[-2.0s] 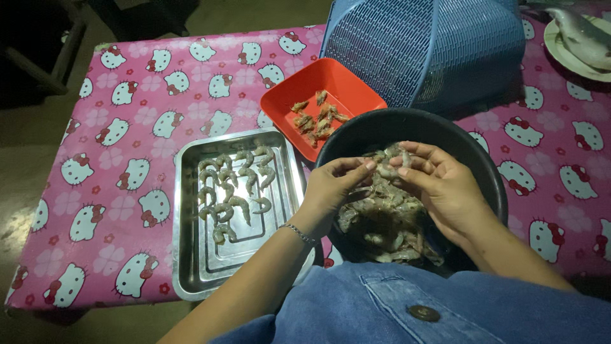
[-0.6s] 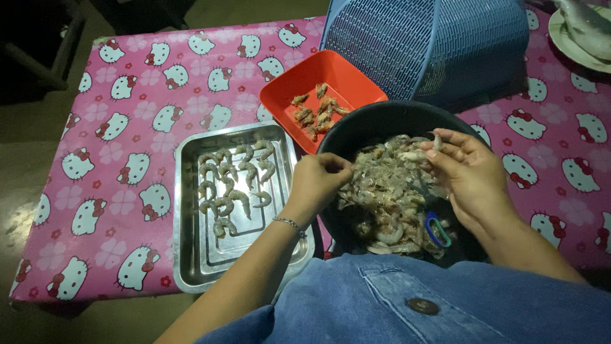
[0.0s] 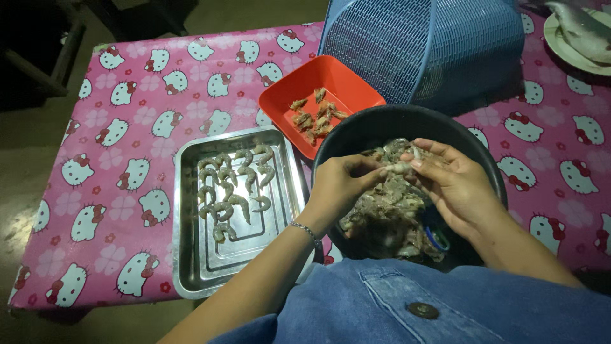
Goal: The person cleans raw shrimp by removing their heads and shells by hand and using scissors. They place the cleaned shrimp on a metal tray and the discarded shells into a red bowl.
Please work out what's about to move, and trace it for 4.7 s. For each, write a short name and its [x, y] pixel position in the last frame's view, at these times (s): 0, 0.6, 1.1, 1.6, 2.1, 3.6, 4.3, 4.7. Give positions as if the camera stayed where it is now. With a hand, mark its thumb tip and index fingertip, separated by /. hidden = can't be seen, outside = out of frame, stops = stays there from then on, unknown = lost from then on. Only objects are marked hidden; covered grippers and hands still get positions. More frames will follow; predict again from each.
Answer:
raw shrimp: [405, 163] [413, 156] [384, 165] [416, 160] [394, 163] hidden [267, 220] [267, 220]
left hand: [383, 175]/[378, 169] [353, 180]/[351, 181] [375, 174]/[373, 165] [352, 165]/[351, 165] [363, 177]/[357, 175] [259, 209]/[256, 195] [326, 201]/[321, 176] [329, 192]/[321, 170]
right hand: [418, 159]/[416, 144] [427, 157]/[426, 144] [403, 161]/[397, 152] [420, 157]/[413, 150] [408, 162]/[396, 156] [342, 190]/[333, 183] [369, 224]/[354, 201] [418, 187]/[410, 172]

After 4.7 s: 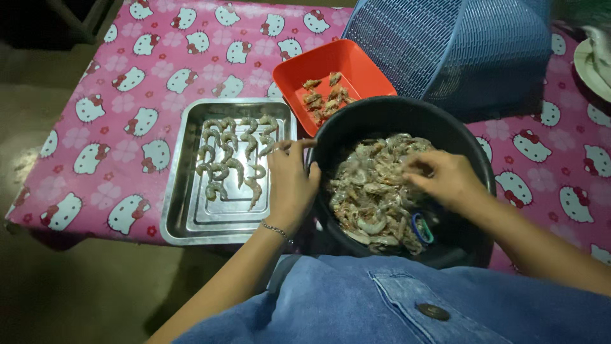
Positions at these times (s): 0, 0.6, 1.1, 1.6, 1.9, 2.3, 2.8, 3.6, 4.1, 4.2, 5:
raw shrimp: hidden hidden hidden hidden hidden [395, 139] [402, 139] [355, 138] [375, 145] [379, 146] [374, 143]
blue-handled scissors: [421, 225] [421, 225] [421, 225] [421, 225] [421, 225] [421, 225] [421, 225] [421, 225] [436, 204] [437, 206] [469, 178]
left hand: [315, 167]/[310, 143] [343, 172]/[347, 147] [370, 167]/[372, 147] [377, 165]/[376, 147] [411, 168]/[408, 153] [386, 146]/[388, 148] [387, 148]/[396, 150] [346, 138]/[349, 140] [370, 140]/[371, 137] [375, 142]/[376, 133] [367, 136]/[372, 136]
right hand: [405, 179]/[401, 163] [399, 176]/[402, 164] [429, 126]/[418, 138] [436, 146]/[429, 149] [426, 154]/[417, 162] [438, 154]/[423, 144] [422, 145]/[414, 146] [419, 170]/[414, 151] [433, 214]/[440, 190] [433, 222]/[433, 190] [463, 176]/[438, 196]

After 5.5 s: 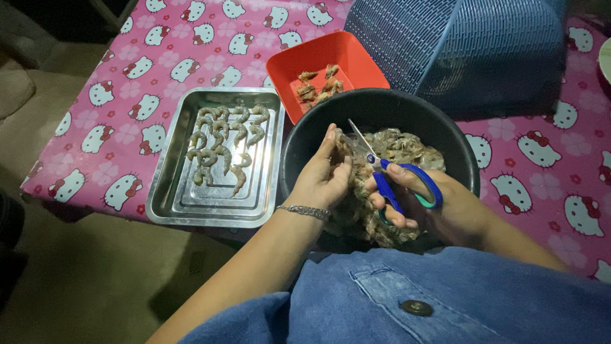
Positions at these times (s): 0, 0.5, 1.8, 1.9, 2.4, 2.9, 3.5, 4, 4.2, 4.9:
raw shrimp: [342, 144] [341, 147] [335, 143] [336, 144] [345, 142] [338, 149] [345, 139] [370, 150] stops
blue-handled scissors: [387, 172] [384, 172] [395, 177] [396, 174] [395, 172] [395, 183] [389, 206] stops
left hand: [329, 135]/[333, 126] [331, 140]/[334, 132] [336, 133]/[342, 131] [337, 130]/[344, 134] [337, 131]/[346, 128] [333, 143]/[341, 148] [338, 142]/[345, 137] [367, 156]/[363, 147] [368, 160]/[364, 151] [363, 153]/[359, 154]
right hand: [394, 165]/[367, 188] [392, 169]/[369, 191] [403, 181]/[389, 200] [403, 177]/[388, 197] [408, 170]/[384, 195] [402, 185]/[389, 207] [397, 227]/[390, 221] [383, 152]/[374, 153] [385, 150]/[378, 154] [380, 152]/[372, 157]

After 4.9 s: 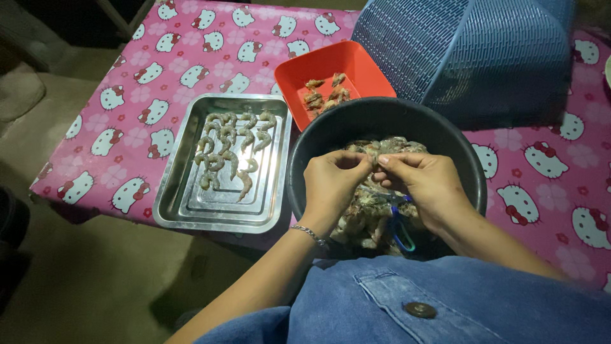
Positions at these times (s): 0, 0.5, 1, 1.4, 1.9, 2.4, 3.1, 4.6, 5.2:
left hand: [368, 159]/[364, 161] [368, 159]/[366, 165] [354, 155]/[354, 155] [371, 159]/[371, 162] [373, 165]/[373, 164] [370, 160]/[368, 161] [367, 165]/[368, 160] [361, 161]/[367, 168] [371, 166]/[372, 167]
right hand: [385, 158]/[376, 163] [382, 156]/[371, 162] [391, 154]/[381, 163] [387, 158]/[378, 163] [377, 167]/[374, 156] [398, 158]/[398, 153] [378, 172]/[381, 161] [381, 167]/[383, 162] [384, 170]/[385, 165]

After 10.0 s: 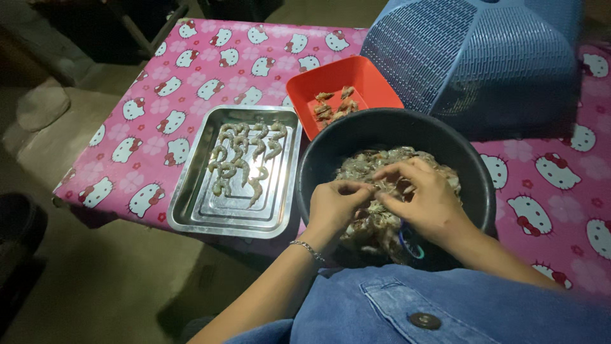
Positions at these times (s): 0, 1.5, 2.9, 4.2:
raw shrimp: [376, 191] [391, 153] [365, 145] [356, 187]
left hand: [372, 190]/[371, 192] [386, 153]/[387, 148] [358, 142]/[359, 136] [361, 188]/[353, 189]
right hand: [382, 198]/[381, 180] [393, 154]/[389, 151] [415, 153]/[399, 155] [433, 187]/[435, 170]

